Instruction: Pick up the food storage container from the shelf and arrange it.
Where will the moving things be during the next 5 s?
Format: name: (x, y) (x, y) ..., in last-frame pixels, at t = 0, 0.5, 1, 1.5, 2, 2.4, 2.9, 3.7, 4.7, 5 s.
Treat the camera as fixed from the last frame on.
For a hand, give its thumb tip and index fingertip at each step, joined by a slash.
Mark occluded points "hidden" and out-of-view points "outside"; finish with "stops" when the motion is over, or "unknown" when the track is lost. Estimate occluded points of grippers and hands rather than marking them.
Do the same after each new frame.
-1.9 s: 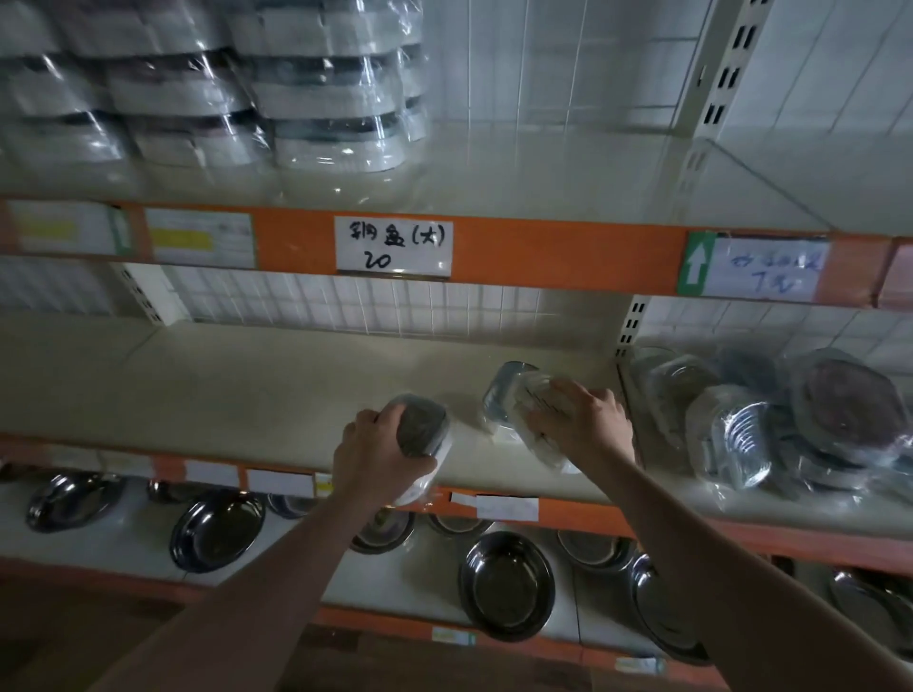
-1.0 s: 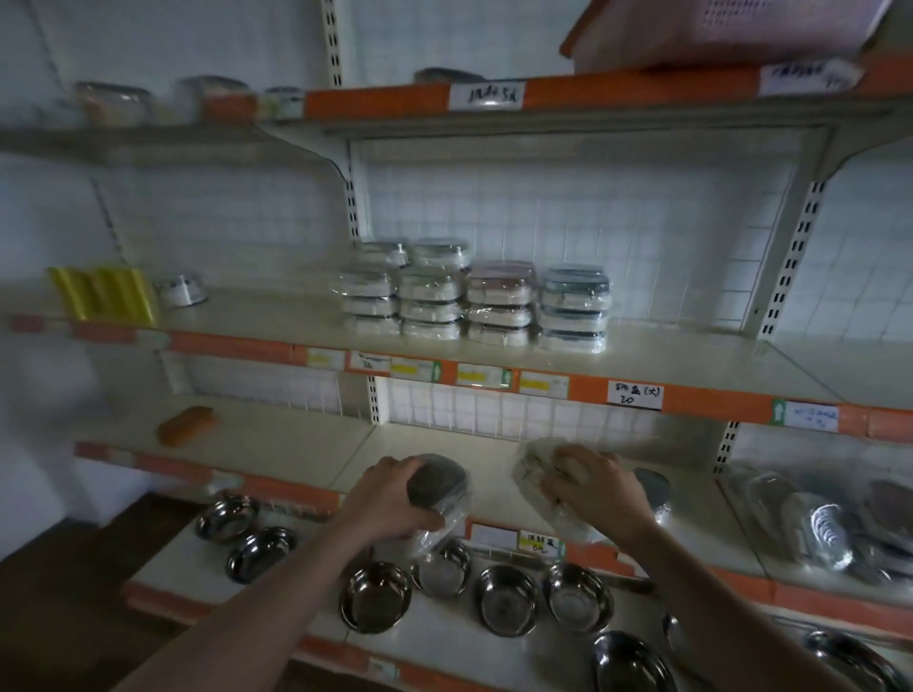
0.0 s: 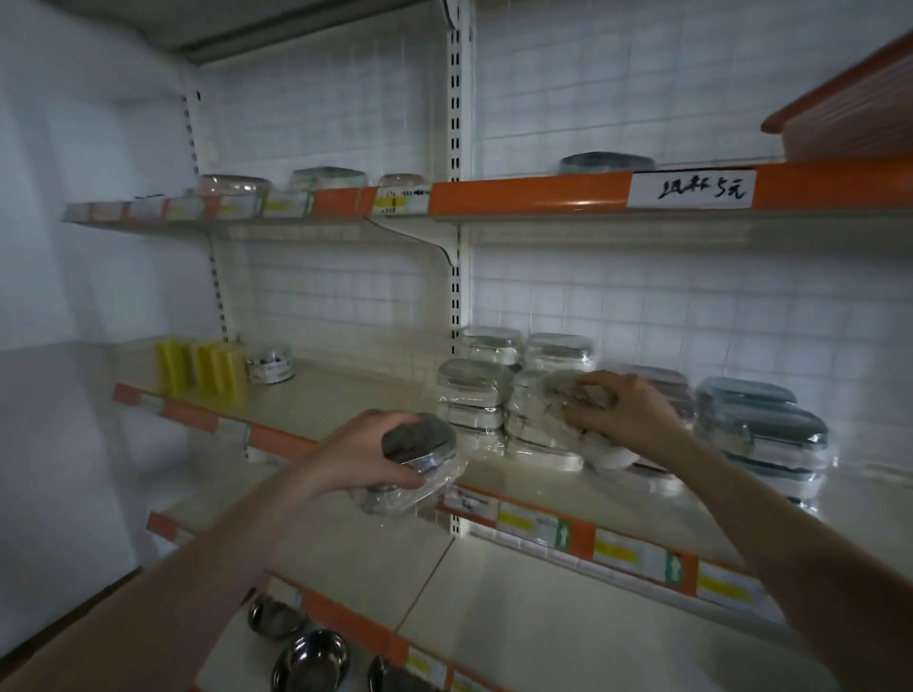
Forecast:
blue-lidded food container in plastic wrap: (414, 459) (365, 409) (371, 394) (393, 390) (495, 397) (645, 405) (767, 383) (759, 380) stops
beige-lidded food container in plastic wrap: (568, 414) (481, 351) (474, 359) stops
left hand: (422, 478)/(425, 415) (367, 420)/(380, 378) (370, 404)/(385, 363) (390, 404)/(408, 362) (491, 420)/(512, 372) (648, 425)/(661, 370) (772, 396)/(788, 353) (758, 389)/(780, 363) (897, 484)/(856, 451) outside/(894, 535)
right hand: (560, 414)/(568, 381) (464, 343)/(474, 321) (456, 356)/(457, 336) (487, 334)/(494, 323) (685, 379)/(685, 378) (890, 425)/(888, 425) outside outside outside outside

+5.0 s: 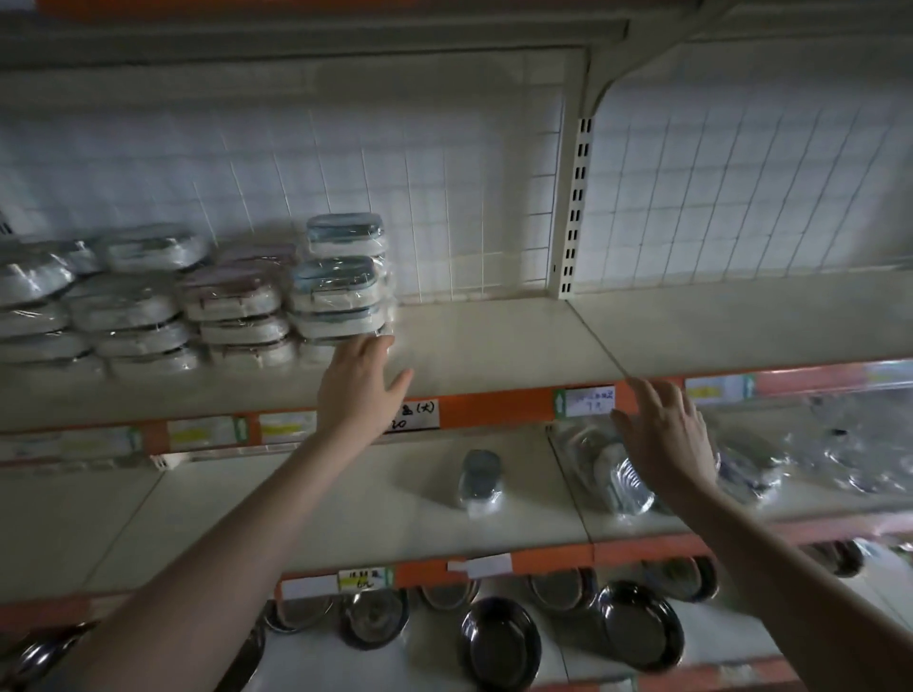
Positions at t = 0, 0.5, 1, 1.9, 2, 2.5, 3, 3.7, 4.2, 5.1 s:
blue-lidded food container in plastic wrap: (481, 479) (481, 479) (481, 479) (487, 475) (486, 474) (489, 484) (480, 531) (181, 620) outside (1, 299)
pale green-lidded food container in plastic wrap: (621, 478) (621, 478) (621, 478) (616, 473) (614, 474) (609, 473) (599, 520) (411, 561) (282, 473) (202, 253)
left hand: (404, 372)/(386, 343) (463, 467)/(449, 437) (534, 502)/(514, 482) (504, 477)/(469, 454) (503, 478)/(468, 454) (503, 493)/(470, 461) (502, 548)/(456, 505) (199, 665)/(176, 552) outside (6, 321)/(23, 264)
right hand: (618, 418)/(632, 387) (646, 532)/(660, 495) (688, 525)/(699, 491) (605, 494)/(635, 456) (603, 493)/(633, 453) (591, 491)/(613, 451) (593, 530)/(594, 496) (384, 585)/(407, 509) (242, 485)/(284, 412) (173, 255)/(199, 212)

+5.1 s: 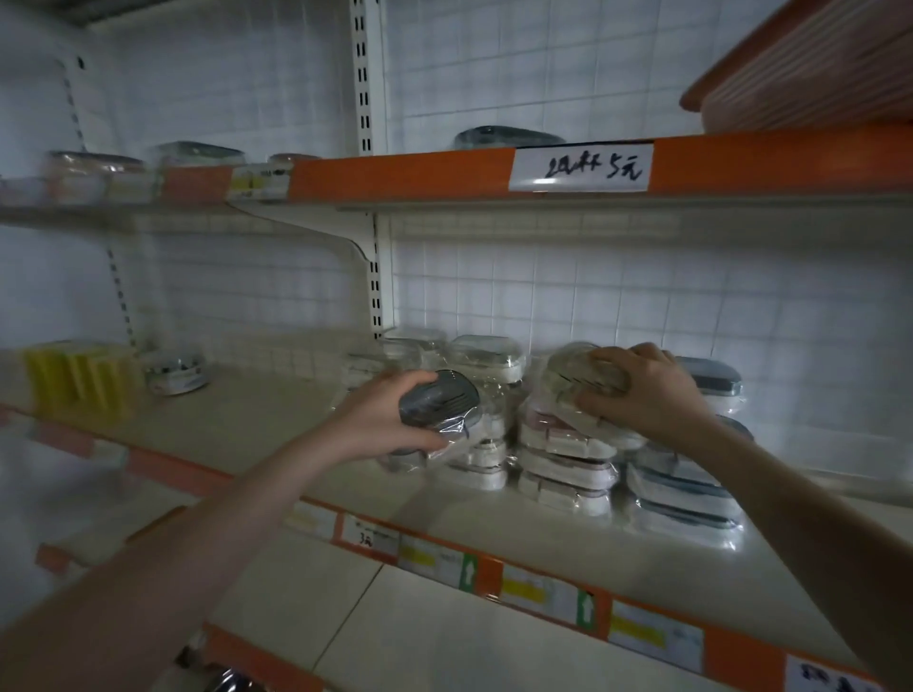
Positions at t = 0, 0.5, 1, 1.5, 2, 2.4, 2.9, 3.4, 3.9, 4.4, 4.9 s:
blue-lidded food container in plastic wrap: (437, 412) (335, 379) (324, 383) (352, 376) (469, 368) (635, 394) (705, 424) (697, 413) (696, 412) stops
pale green-lidded food container in plastic wrap: (588, 392) (460, 367) (464, 378) stops
left hand: (449, 441)/(440, 375) (320, 399)/(339, 345) (309, 401)/(329, 349) (340, 400)/(353, 340) (466, 393)/(476, 326) (634, 420)/(648, 349) (721, 444)/(734, 387) (704, 421)/(712, 382) (699, 416)/(703, 380) (706, 467)/(683, 416) outside/(710, 657)
right hand: (572, 394)/(589, 350) (441, 368)/(457, 334) (452, 376)/(449, 354) (470, 351)/(477, 341) (684, 369)/(690, 362) (876, 435)/(882, 420) outside outside outside outside outside

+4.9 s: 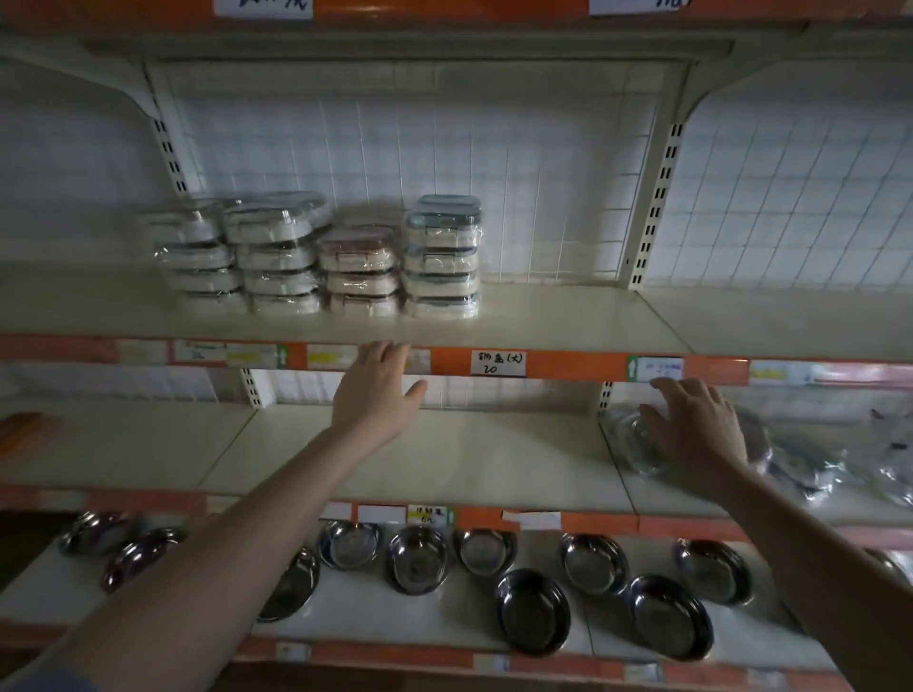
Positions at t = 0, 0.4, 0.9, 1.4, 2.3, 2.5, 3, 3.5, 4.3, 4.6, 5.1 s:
beige-lidded food container in plastic wrap: (631, 438) (631, 438) (631, 438) (631, 438) (631, 438) (639, 440) (642, 437) (639, 451) (643, 445) (648, 451) (665, 484)
pink-lidded food container in plastic wrap: (750, 437) (750, 437) (750, 437) (750, 437) (750, 437) (750, 437) (750, 437) (746, 438) (736, 436) (744, 453) (797, 503)
left hand: (422, 373)/(406, 340) (527, 416)/(508, 377) (722, 459)/(689, 425) (702, 464)/(673, 434) (660, 442)/(627, 415) (666, 433)/(625, 411) (675, 448)/(636, 412) (663, 468)/(634, 423) (666, 457)/(639, 415) (675, 462)/(637, 417) (705, 499)/(657, 444)
right hand: (648, 409)/(657, 387) (751, 463)/(759, 449) (895, 497)/(893, 478) (840, 490)/(840, 472) (776, 480)/(782, 465) (773, 479)/(780, 465) (775, 484)/(781, 473) (747, 427)/(756, 419) (710, 430)/(730, 427) (727, 452)/(740, 442) (776, 502)/(790, 487)

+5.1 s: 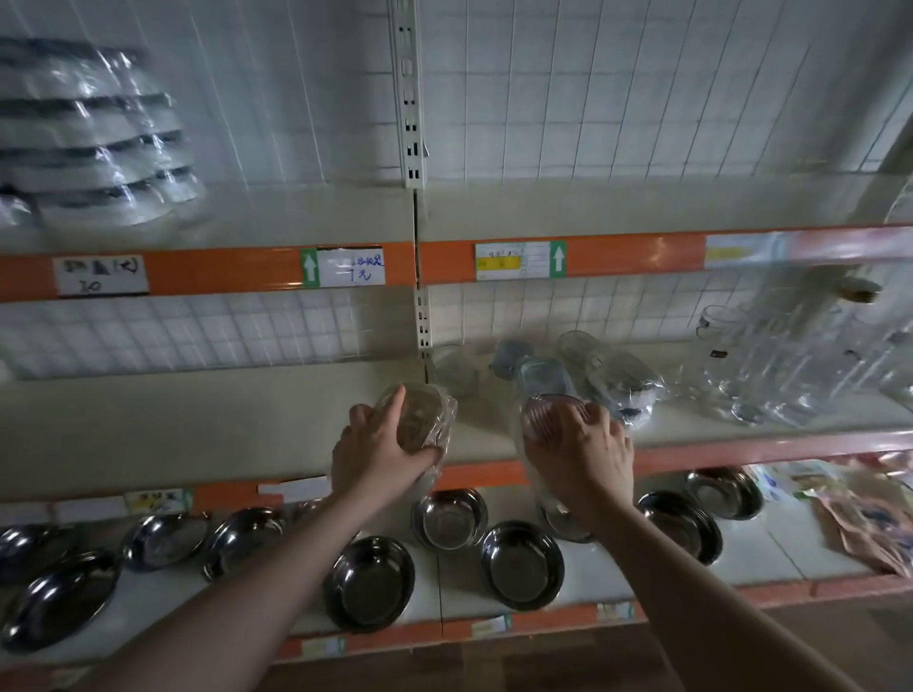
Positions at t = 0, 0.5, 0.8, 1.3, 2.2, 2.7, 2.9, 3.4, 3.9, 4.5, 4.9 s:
beige-lidded food container in plastic wrap: (418, 428) (201, 465) outside outside outside outside outside outside outside outside outside
pink-lidded food container in plastic wrap: (555, 432) (461, 422) (273, 317) outside outside outside outside outside stops
left hand: (446, 442)/(399, 377) (267, 491)/(215, 360) outside outside outside outside outside outside outside outside outside
right hand: (527, 434)/(554, 412) (410, 421)/(454, 366) (174, 306)/(242, 244) outside outside outside outside outside outside outside outside

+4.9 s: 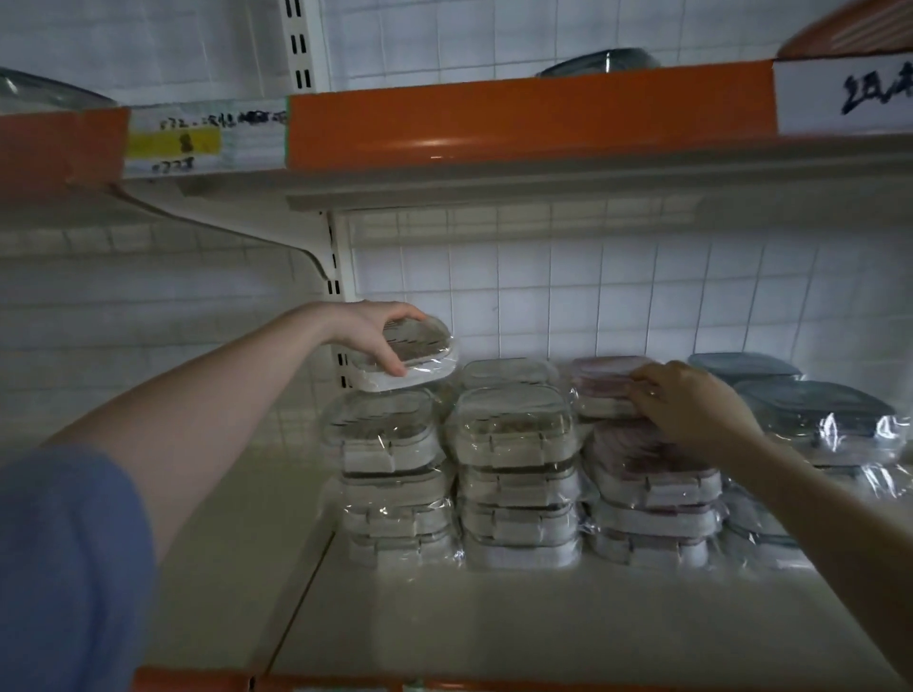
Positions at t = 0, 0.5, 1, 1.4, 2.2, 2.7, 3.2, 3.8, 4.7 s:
left hand: (404, 372)/(427, 318) (391, 375)/(438, 339) (413, 369)/(431, 335) (440, 350)/(434, 326) outside/(849, 635) outside outside outside outside
right hand: (628, 384)/(628, 377) (633, 396)/(637, 389) (638, 393)/(643, 388) (706, 405)/(716, 396) outside outside outside outside outside

